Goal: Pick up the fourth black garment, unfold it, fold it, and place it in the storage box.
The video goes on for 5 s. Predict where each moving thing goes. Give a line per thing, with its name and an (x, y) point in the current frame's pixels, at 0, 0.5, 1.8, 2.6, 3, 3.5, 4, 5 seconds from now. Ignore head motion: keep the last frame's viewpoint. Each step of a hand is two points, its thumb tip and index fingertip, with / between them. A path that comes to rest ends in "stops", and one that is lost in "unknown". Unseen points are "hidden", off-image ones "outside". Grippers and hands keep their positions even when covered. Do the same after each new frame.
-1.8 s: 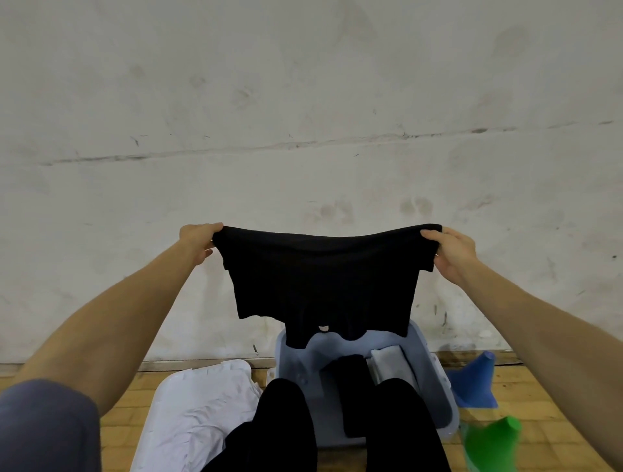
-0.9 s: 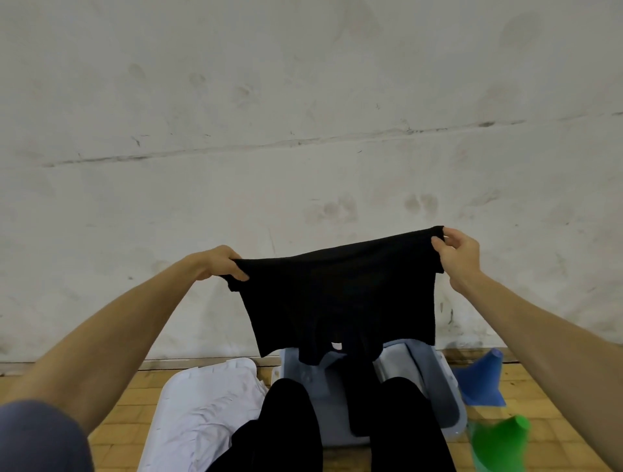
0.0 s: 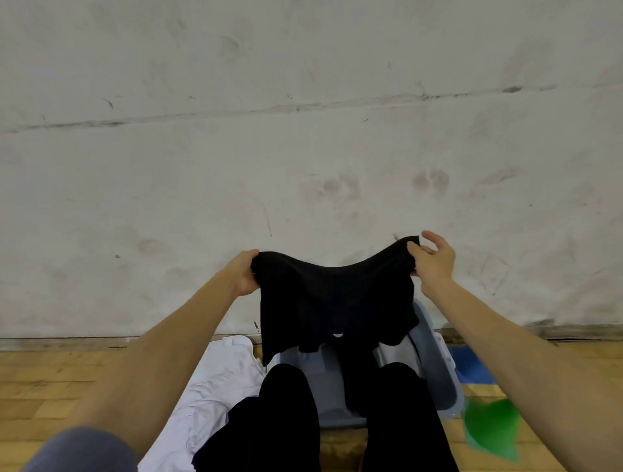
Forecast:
black shirt: (336, 302) (329, 314) (287, 283) (283, 270) (298, 267) (324, 365) (332, 413) (330, 397)
left hand: (262, 256)/(273, 259) (309, 258)/(326, 264) (282, 225)/(282, 238) (227, 217)/(240, 231) (234, 230)/(249, 241) (261, 343)/(274, 354) (271, 387)/(278, 396) (299, 355)/(303, 372)
right hand: (410, 245)/(420, 234) (314, 256)/(326, 239) (327, 297)/(331, 290) (342, 204)/(338, 211) (349, 216)/(342, 228) (378, 330)/(373, 347) (387, 374)/(385, 391) (355, 341)/(356, 358)

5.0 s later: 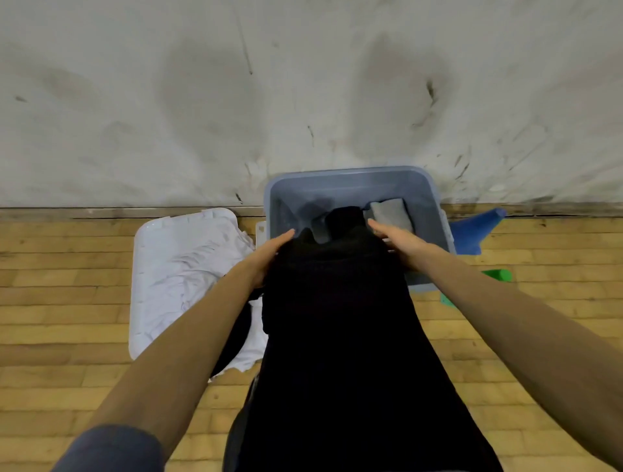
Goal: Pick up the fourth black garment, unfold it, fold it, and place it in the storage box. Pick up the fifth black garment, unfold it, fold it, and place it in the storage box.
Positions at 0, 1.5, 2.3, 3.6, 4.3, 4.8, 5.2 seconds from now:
black shirt: (331, 277) (335, 291) (356, 232) (347, 228) (353, 240) (354, 238) (349, 227)
left hand: (296, 235)/(300, 252) (271, 286)/(266, 302) (350, 265)/(346, 235) (341, 205)/(341, 204) (348, 216)/(344, 215) (343, 209)/(335, 213) (310, 211)/(311, 213)
right hand: (364, 221)/(361, 239) (424, 291)/(421, 305) (397, 237)/(402, 224) (363, 250)/(363, 241) (365, 262)/(367, 259) (365, 266)/(366, 270) (344, 243)/(341, 246)

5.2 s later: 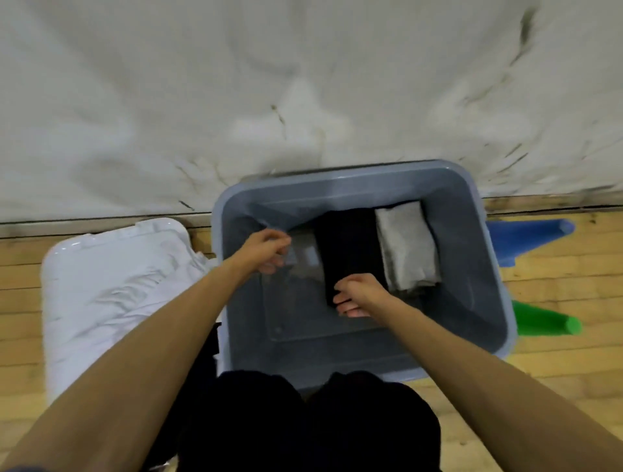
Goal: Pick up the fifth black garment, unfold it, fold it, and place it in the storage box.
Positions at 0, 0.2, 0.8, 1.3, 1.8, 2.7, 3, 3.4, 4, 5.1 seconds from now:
black shirt: (193, 399) (193, 399) (193, 399) (171, 392) (98, 408) hidden hidden hidden hidden hidden
left hand: (288, 239)/(289, 242) (230, 231)/(238, 235) (93, 388)/(96, 377) (162, 380)/(157, 368) (93, 376)/(82, 371) unknown
right hand: (341, 287)/(336, 290) (290, 276)/(285, 278) (155, 346)/(152, 342) (200, 359)/(177, 339) (134, 341)/(138, 329) unknown

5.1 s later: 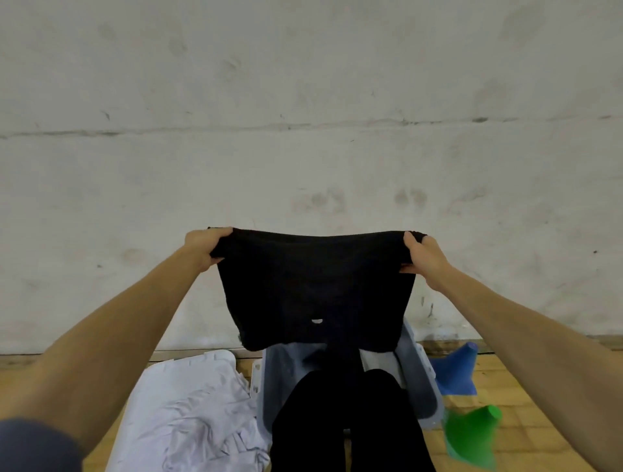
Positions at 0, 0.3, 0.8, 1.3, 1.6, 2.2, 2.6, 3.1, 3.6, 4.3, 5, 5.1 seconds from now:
black shirt: (316, 284) (318, 255) (305, 265) (308, 279) (296, 260) (291, 261) (297, 282) (309, 279) (315, 291) (310, 306) (292, 296) (290, 286)
left hand: (234, 230)/(226, 233) (213, 204)/(208, 211) (200, 212)/(205, 207) (210, 216)/(207, 225) (183, 202)/(181, 203) (189, 210)/(187, 206) (200, 231)/(179, 238) (215, 245)/(197, 246) (213, 261)/(223, 266) (295, 266)/(303, 273) (284, 253)/(293, 260) (283, 240)/(289, 249)
right hand: (406, 234)/(400, 241) (427, 215)/(425, 222) (420, 223)/(418, 220) (398, 214)/(399, 221) (411, 205)/(408, 213) (404, 198)/(401, 189) (408, 213)/(415, 204) (416, 235)/(418, 228) (410, 252)/(417, 250) (313, 260)/(318, 247) (322, 285)/(333, 264) (319, 280)/(335, 256)

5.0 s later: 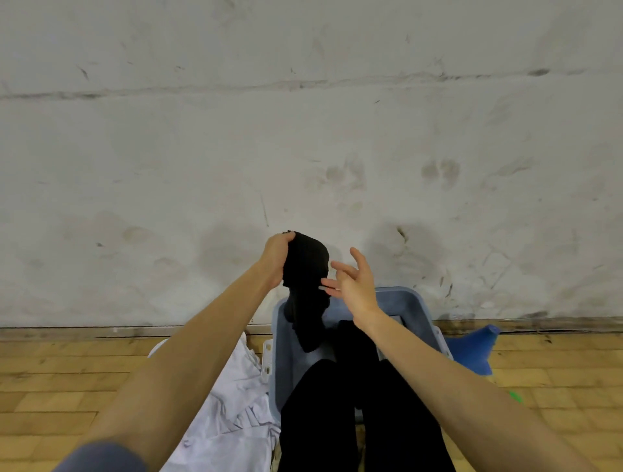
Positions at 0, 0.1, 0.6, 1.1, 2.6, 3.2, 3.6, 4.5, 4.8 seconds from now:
black shirt: (306, 284) (303, 275) (291, 290) (319, 272) (351, 412) (346, 392) (344, 392) (348, 410) (358, 426)
left hand: (296, 237)/(306, 245) (295, 222)/(303, 233) (276, 209)/(276, 222) (266, 243)/(270, 241) (289, 386)/(295, 386) (292, 379)/(287, 385) (315, 351)/(314, 361) (279, 407)/(293, 384) (320, 418)/(324, 406)
right hand: (339, 273)/(351, 249) (336, 267)/(353, 240) (345, 289)/(345, 284) (369, 228)/(364, 234) (415, 386)/(419, 404) (398, 368)/(411, 383) (369, 346)/(377, 357) (411, 392)/(406, 391) (421, 433)/(402, 435)

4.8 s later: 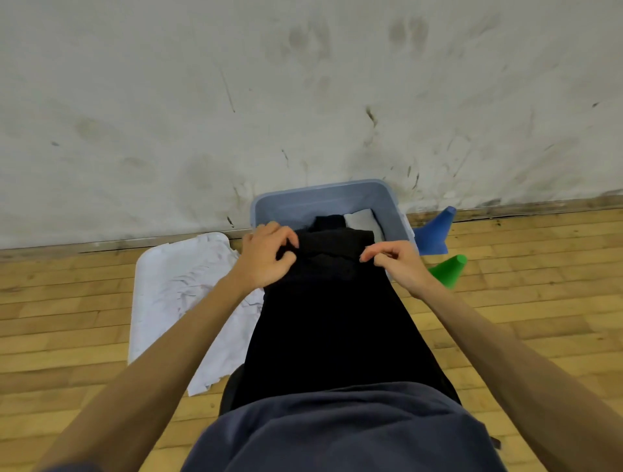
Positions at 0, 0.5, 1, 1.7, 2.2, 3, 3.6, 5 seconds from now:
black shirt: (326, 257) (319, 254) (318, 258) (332, 170) (318, 171) (335, 228) (335, 236) (291, 220)
left hand: (293, 250)/(297, 246) (341, 261)/(347, 248) (332, 283)/(347, 256) (319, 148)/(322, 142) (303, 161)/(306, 161) (329, 220)/(334, 222) (328, 217)/(319, 223) (180, 276)/(185, 276)
right hand: (377, 259)/(362, 260) (380, 251)/(374, 247) (386, 257)/(377, 252) (340, 193)/(335, 191) (337, 198)/(336, 193) (347, 258)/(349, 255) (350, 265)/(350, 262) (219, 256)/(218, 256)

